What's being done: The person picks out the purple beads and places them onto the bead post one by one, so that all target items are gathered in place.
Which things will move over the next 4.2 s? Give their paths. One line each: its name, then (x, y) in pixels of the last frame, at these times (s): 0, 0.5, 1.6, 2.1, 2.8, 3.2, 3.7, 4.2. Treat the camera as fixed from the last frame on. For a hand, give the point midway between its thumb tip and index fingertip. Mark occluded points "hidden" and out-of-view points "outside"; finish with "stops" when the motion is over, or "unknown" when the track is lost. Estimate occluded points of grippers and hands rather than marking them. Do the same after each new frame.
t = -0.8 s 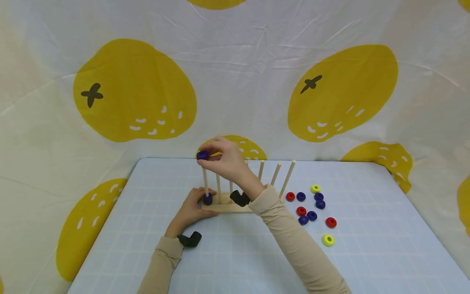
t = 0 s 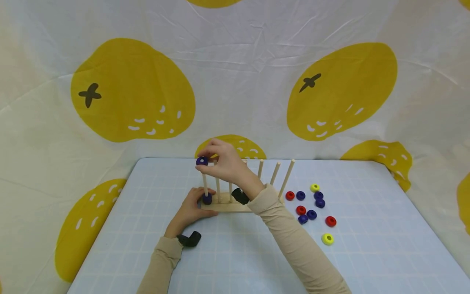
purple bead: (202, 162) (207, 196) stops
right hand: (195, 164) (196, 163) (226, 154) (269, 152) (323, 165) (315, 189) (305, 213) (301, 221)

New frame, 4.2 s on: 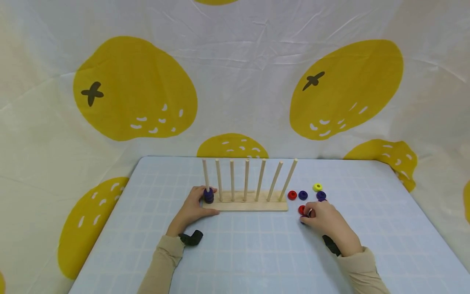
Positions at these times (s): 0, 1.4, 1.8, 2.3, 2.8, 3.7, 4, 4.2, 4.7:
purple bead: (303, 222) (302, 221) (300, 223) (297, 225) (297, 224) (297, 208) (296, 201) (296, 197) (293, 185)
right hand: (303, 221) (298, 228) (296, 228) (294, 231) (294, 229) (294, 213) (292, 206) (293, 203) (290, 190)

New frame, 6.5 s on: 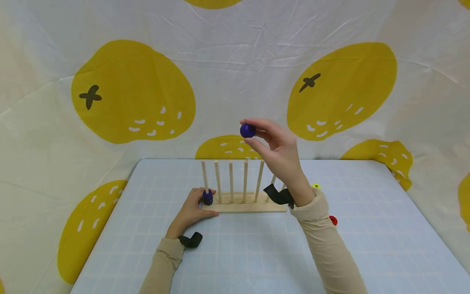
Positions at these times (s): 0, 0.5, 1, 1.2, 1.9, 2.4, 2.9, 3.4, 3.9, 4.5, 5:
purple bead: (248, 131) (221, 130) (208, 140) (204, 147) (203, 158) (208, 192) stops
right hand: (245, 132) (218, 132) (203, 141) (201, 148) (197, 160) (197, 160) (198, 158) (207, 158) (233, 161) (276, 167) (302, 176)

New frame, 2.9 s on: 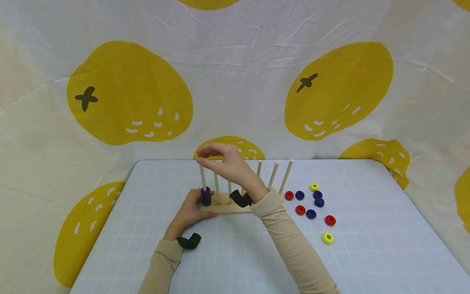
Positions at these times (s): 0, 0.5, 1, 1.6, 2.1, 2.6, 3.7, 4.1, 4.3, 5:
right hand: (196, 159) (205, 159) (230, 162) (273, 167) (300, 176) (309, 178) (312, 207) (311, 213) (311, 216) (311, 218)

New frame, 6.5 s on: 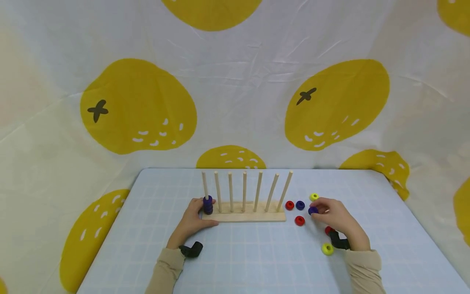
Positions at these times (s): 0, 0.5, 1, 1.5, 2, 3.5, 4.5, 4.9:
purple bead: (313, 211) (313, 203) (313, 195) (314, 193) (312, 187) (296, 160) (270, 142) (255, 137)
right hand: (311, 214) (311, 204) (312, 197) (313, 195) (311, 188) (295, 163) (267, 144) (252, 138)

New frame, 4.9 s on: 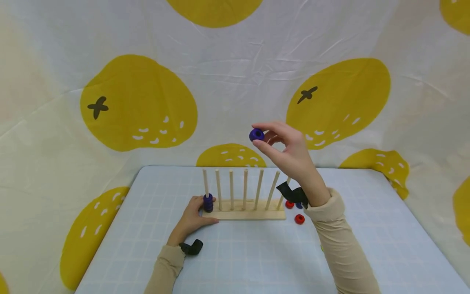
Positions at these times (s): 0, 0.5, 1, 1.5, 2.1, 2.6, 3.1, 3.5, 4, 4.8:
purple bead: (257, 136) (238, 132) (216, 137) (206, 153) (203, 164) (205, 167) (204, 169) (204, 170) (207, 195) (207, 195)
right hand: (254, 137) (235, 133) (211, 138) (202, 154) (199, 166) (200, 170) (200, 171) (199, 172) (199, 172) (211, 169)

